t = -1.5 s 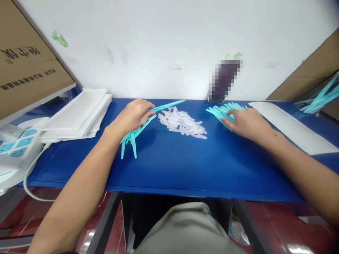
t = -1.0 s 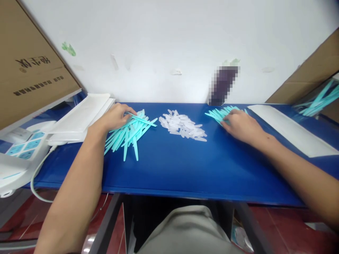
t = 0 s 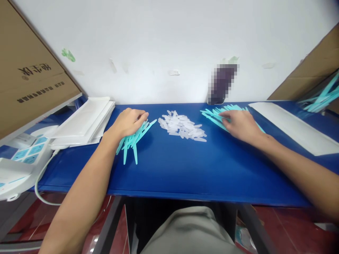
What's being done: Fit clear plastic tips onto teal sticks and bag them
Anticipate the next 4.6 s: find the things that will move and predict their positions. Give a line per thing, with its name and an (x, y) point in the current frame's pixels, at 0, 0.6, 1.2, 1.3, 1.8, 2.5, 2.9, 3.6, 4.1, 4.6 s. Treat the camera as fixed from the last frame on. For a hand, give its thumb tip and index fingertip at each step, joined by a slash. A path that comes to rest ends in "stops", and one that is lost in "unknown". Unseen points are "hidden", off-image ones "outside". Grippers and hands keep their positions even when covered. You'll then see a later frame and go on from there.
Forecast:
small bunch of teal sticks: (217, 116) (211, 117) (211, 120) (211, 120) (210, 127) (208, 134) (210, 124) (203, 139) (201, 151) (202, 150)
clear plastic tip: hidden hidden hidden hidden hidden (193, 150) (193, 158) (193, 158) (191, 159) hidden
left hand: (148, 115)/(144, 125) (190, 140)/(191, 135) (190, 140)/(193, 138) (191, 140)/(193, 139) (189, 137)/(193, 138) (191, 150)/(195, 150) (192, 153)/(200, 147) (188, 144)/(191, 147) (189, 144)/(191, 145) (189, 145)/(193, 148)
right hand: (224, 119)/(217, 116) (216, 118)/(206, 117) (209, 123)/(210, 111) (209, 123)/(209, 112) (200, 135)/(199, 128) (202, 142)/(202, 140) (206, 127)/(201, 129) (200, 144)/(199, 150) (195, 159)/(194, 160) (197, 151)/(193, 153)

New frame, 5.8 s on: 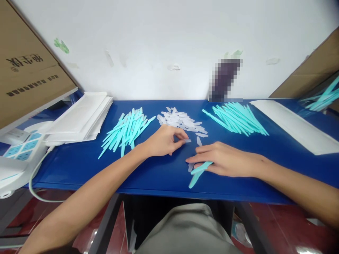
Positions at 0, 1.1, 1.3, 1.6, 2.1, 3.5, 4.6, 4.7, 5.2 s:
small bunch of teal sticks: (202, 168) (209, 151) (208, 148) (207, 149) (205, 146) (200, 139) (202, 139) (201, 139) (200, 143)
small bunch of clear plastic tips: (187, 140) (190, 142) (190, 142) (190, 145) (188, 147) (185, 142) stops
clear plastic tip: (191, 167) (192, 147) (190, 148) (190, 148) (189, 148) hidden hidden hidden hidden
left hand: (187, 144)/(188, 143) (189, 141)/(192, 143) (188, 142)/(196, 138) (186, 144)/(191, 147) (187, 144)/(193, 149) (185, 146)/(178, 142) stops
right hand: (199, 166)/(188, 166) (199, 150)/(192, 148) (198, 150)/(194, 151) (196, 150)/(191, 150) (199, 147)/(194, 147) (205, 140)/(198, 139) (207, 140)/(199, 139) (207, 140)/(200, 139) (205, 143)/(198, 141)

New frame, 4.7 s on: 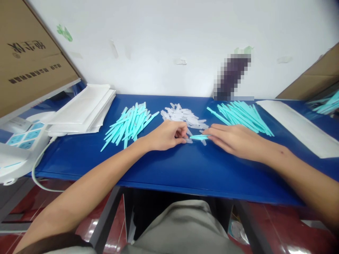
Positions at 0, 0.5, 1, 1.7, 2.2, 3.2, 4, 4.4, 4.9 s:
small bunch of teal sticks: (206, 137) (203, 140) (205, 141) (202, 141) (203, 140) (199, 140) (199, 127) (200, 128) (163, 115)
small bunch of clear plastic tips: (189, 140) (187, 140) (187, 141) (188, 141) (189, 140) (185, 140) (185, 124) hidden hidden
left hand: (188, 142)/(182, 139) (187, 143)/(181, 139) (187, 142)/(182, 139) (187, 142)/(185, 140) (187, 142)/(194, 145) (186, 143)/(192, 138) (200, 128)/(195, 125) (197, 123)/(199, 103) (156, 88)/(160, 84)
right hand: (211, 138)/(203, 136) (210, 141)/(201, 139) (209, 141)/(204, 140) (207, 141)/(205, 143) (211, 139)/(206, 139) (206, 142)/(201, 139) (208, 132)/(198, 128) (204, 137)/(192, 125) (214, 122)/(210, 121)

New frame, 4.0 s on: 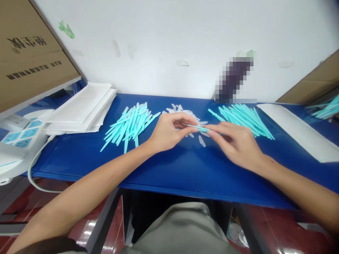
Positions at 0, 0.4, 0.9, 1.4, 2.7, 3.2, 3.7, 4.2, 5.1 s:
small bunch of teal sticks: (202, 129) (203, 130) (165, 116) (105, 87) hidden hidden hidden hidden hidden
small bunch of teal sticks: hidden hidden hidden (218, 120) (221, 111) (212, 125) (214, 130) (215, 125) (209, 128)
clear plastic tip: (202, 141) (202, 141) (202, 141) (202, 141) (202, 141) (202, 141) (204, 143) (196, 145) (196, 142)
left hand: (203, 130)/(198, 126) (200, 124)/(203, 105) (159, 88)/(163, 84) (79, 32)/(99, 74) (129, 96)/(128, 92) (165, 107)/(163, 111) (194, 143)/(203, 139) (195, 147)/(193, 149) (193, 144)/(193, 145)
right hand: (211, 134)/(201, 130) (206, 139)/(195, 126) (216, 124)/(211, 123) (221, 122)/(222, 125) (223, 116)/(219, 117) (210, 132)/(210, 132) (207, 134)/(207, 136) (204, 138)/(207, 139) (210, 132)/(201, 128)

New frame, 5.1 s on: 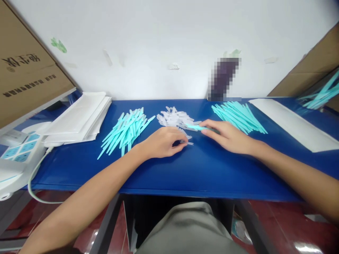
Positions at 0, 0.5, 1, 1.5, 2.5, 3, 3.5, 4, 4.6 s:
small bunch of teal sticks: (201, 128) (203, 130) (202, 132) (202, 132) (199, 136) (199, 135) (198, 136) stops
clear plastic tip: (189, 143) (186, 142) (186, 143) (187, 144) (183, 139) stops
left hand: (187, 145)/(188, 146) (184, 144)/(187, 141) (183, 143)/(184, 143) (185, 144)/(185, 144) (179, 140)/(178, 141) (179, 140)/(178, 141) (180, 139)/(181, 141) stops
right hand: (203, 131)/(195, 128) (204, 132)/(199, 130) (205, 134)/(202, 135) (207, 135)/(199, 137) stops

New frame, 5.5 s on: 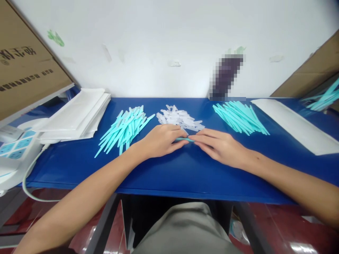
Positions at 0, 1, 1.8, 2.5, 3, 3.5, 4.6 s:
small bunch of teal sticks: (189, 140) (131, 123) (143, 126) hidden hidden hidden hidden
small bunch of teal sticks: hidden hidden hidden hidden (220, 119) (211, 116) (205, 127)
left hand: (187, 143)/(185, 141) (125, 110)/(121, 115) (142, 116)/(143, 113) (142, 115)/(147, 118) (171, 130)/(177, 127) (178, 135)/(186, 130) (182, 145)/(182, 145)
right hand: (198, 145)/(185, 141) (224, 118)/(230, 122) unknown

